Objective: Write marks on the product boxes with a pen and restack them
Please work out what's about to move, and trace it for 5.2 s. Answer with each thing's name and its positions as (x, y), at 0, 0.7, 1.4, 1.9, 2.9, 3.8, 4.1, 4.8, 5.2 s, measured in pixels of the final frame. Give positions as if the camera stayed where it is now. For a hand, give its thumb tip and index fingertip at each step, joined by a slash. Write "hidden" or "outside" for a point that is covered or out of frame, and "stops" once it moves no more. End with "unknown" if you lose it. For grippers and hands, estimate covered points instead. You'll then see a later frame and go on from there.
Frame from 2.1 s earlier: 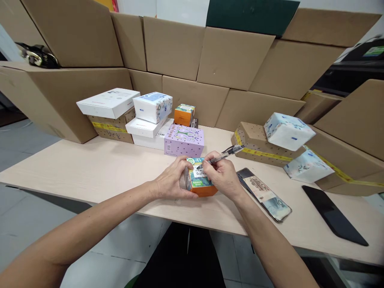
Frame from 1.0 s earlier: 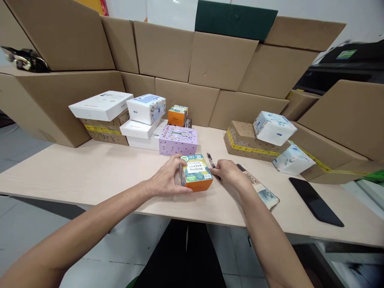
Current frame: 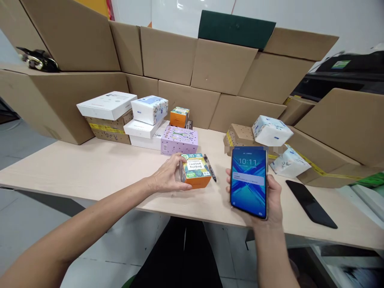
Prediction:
orange box with colorful top: (195, 171) (182, 168) (195, 170) (194, 170) (184, 170) (193, 171) (193, 170) (217, 143) (214, 140)
smartphone in clear case: (249, 182) (204, 189) (232, 183) (222, 186) (202, 186) (241, 184) (237, 185) (254, 190) (254, 190)
left hand: (190, 187)/(186, 164) (189, 187)/(190, 162) (191, 189)/(187, 163) (190, 189)/(188, 164) (188, 187)/(189, 162) (191, 188)/(188, 163) (193, 190)/(189, 162) (183, 172)/(182, 162) (170, 156)/(168, 145)
right hand: (261, 173)/(237, 167) (214, 172)/(186, 172) (246, 170)/(221, 160) (235, 175)/(212, 167) (213, 171)/(189, 171) (240, 187)/(244, 175) (220, 185)/(227, 170) (220, 151)/(229, 138) (215, 143)/(223, 134)

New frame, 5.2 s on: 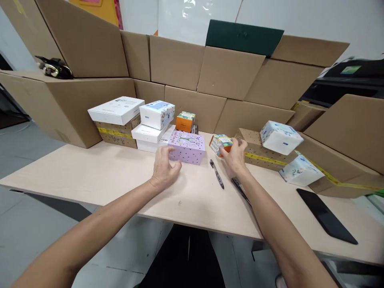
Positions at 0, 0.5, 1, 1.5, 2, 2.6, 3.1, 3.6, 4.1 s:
purple patterned box: (187, 147) (193, 151) (195, 152) (191, 158) (188, 163) (198, 153) (198, 153) (196, 162) (197, 164)
left hand: (177, 161)/(176, 150) (175, 154)/(176, 167) (175, 149)/(174, 148) (169, 140)/(171, 154) (177, 149)/(178, 162) (183, 157)/(181, 140) (187, 169)/(179, 139) (181, 170)/(181, 144) (180, 156)/(184, 146)
right hand: (222, 148)/(230, 139) (214, 147)/(206, 150) (212, 147)/(210, 153) (211, 150)/(212, 153) (205, 156)/(197, 163) (209, 156)/(208, 142) (212, 154)/(207, 144) (219, 148)/(210, 153) (207, 155)/(203, 158)

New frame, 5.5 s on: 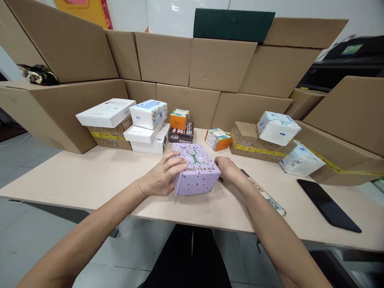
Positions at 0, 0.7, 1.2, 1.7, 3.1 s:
black and clear pen: hidden (238, 127) (224, 142) (222, 145) (222, 149)
left hand: (177, 178)/(187, 165) (176, 180)/(190, 174) (200, 194)/(206, 191) (217, 206)/(221, 196) (217, 204)/(219, 193)

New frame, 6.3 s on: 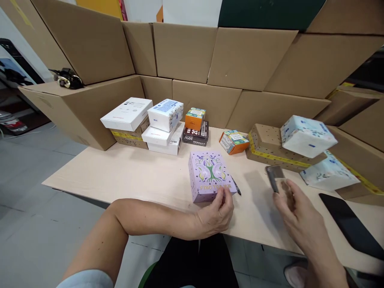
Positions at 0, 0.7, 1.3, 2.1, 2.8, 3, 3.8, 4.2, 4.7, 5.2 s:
black and clear pen: (236, 186) (236, 186) (236, 186) (236, 186) (236, 186) (236, 186) (236, 186) (228, 174) (229, 170) (230, 170)
orange box with colorful top: (234, 142) (234, 142) (234, 142) (231, 136) (214, 154) (241, 126) (247, 127) stops
smartphone in clear case: (282, 190) (267, 195) (277, 201) stops
purple patterned box: (210, 175) (210, 176) (208, 172) (205, 168) (209, 172) (229, 148) (239, 144) stops
orange box with colorful top: (195, 118) (195, 118) (195, 118) (195, 118) (195, 118) (195, 118) (195, 118) (197, 117) (203, 151) (210, 172)
left hand: (227, 213)/(229, 198) (230, 228)/(226, 225) (196, 176)/(198, 165) (197, 187)/(195, 163) (200, 184)/(198, 153) (219, 159)/(221, 126) (221, 138)/(225, 124) (204, 124)/(195, 113) (205, 164)/(201, 143) (209, 193)/(209, 150)
right hand: (276, 193)/(281, 182) (263, 197)/(265, 190) (225, 182)/(217, 176) (229, 144)/(239, 130) (232, 163)/(217, 157) (253, 138)/(240, 132) (247, 147)/(253, 133) (227, 178)/(227, 171) (231, 178)/(226, 171) (232, 176)/(227, 168)

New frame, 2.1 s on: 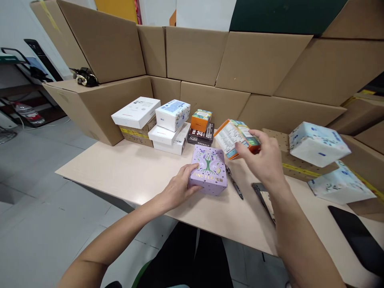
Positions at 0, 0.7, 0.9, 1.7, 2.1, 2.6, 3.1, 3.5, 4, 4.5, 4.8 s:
black and clear pen: (234, 182) (234, 182) (234, 182) (234, 182) (229, 174) (230, 172) (233, 173) (235, 170) (242, 168) (241, 173) (238, 169)
orange box with colorful top: (236, 139) (218, 155) (247, 129) (253, 131) stops
purple patterned box: (208, 169) (211, 174) (233, 150) (244, 147) stops
orange box with colorful top: (201, 120) (201, 120) (201, 120) (201, 120) (203, 119) (207, 152) (213, 173) (214, 173) (212, 167) (209, 165) (217, 172)
left hand: (198, 187)/(198, 163) (201, 185)/(201, 153) (222, 160)/(226, 128) (225, 140)/(230, 127) (209, 126)/(201, 114) (208, 165)/(205, 144) (210, 193)/(213, 151) (206, 191)/(213, 149) (212, 167)/(209, 154) (209, 158)/(212, 160) (214, 159)/(222, 166)
right hand: (234, 146)/(245, 133) (235, 166)/(221, 159) (258, 142)/(246, 136) (252, 151)/(259, 137) (229, 180)/(230, 174) (234, 182)/(230, 174) (234, 180)/(230, 171) (235, 178)/(231, 166) (245, 170)/(243, 162) (234, 180)/(240, 174) (224, 190)/(235, 173)

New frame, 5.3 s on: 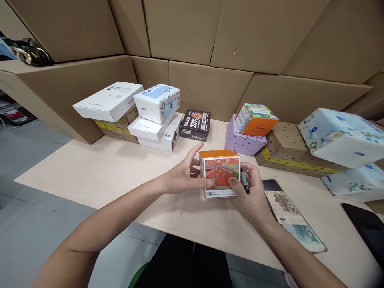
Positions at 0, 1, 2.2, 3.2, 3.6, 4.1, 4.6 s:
black and clear pen: (244, 181) (230, 175) (230, 167) (240, 160) (239, 161) (244, 159) (232, 164)
orange box with colorful top: (220, 173) (206, 165) (204, 168) (207, 173) (207, 173) (208, 172) (209, 170)
left hand: (214, 181)/(202, 144) (205, 157)/(203, 150) (198, 153)/(201, 164) (212, 188)/(212, 157) (212, 188)/(211, 158) (211, 188)/(210, 157) (210, 185)/(204, 147)
right hand: (230, 176)/(236, 166) (224, 187)/(225, 169) (234, 174)/(242, 181) (215, 159)/(215, 168) (213, 160)/(212, 168) (219, 155)/(218, 164) (227, 168)/(236, 174)

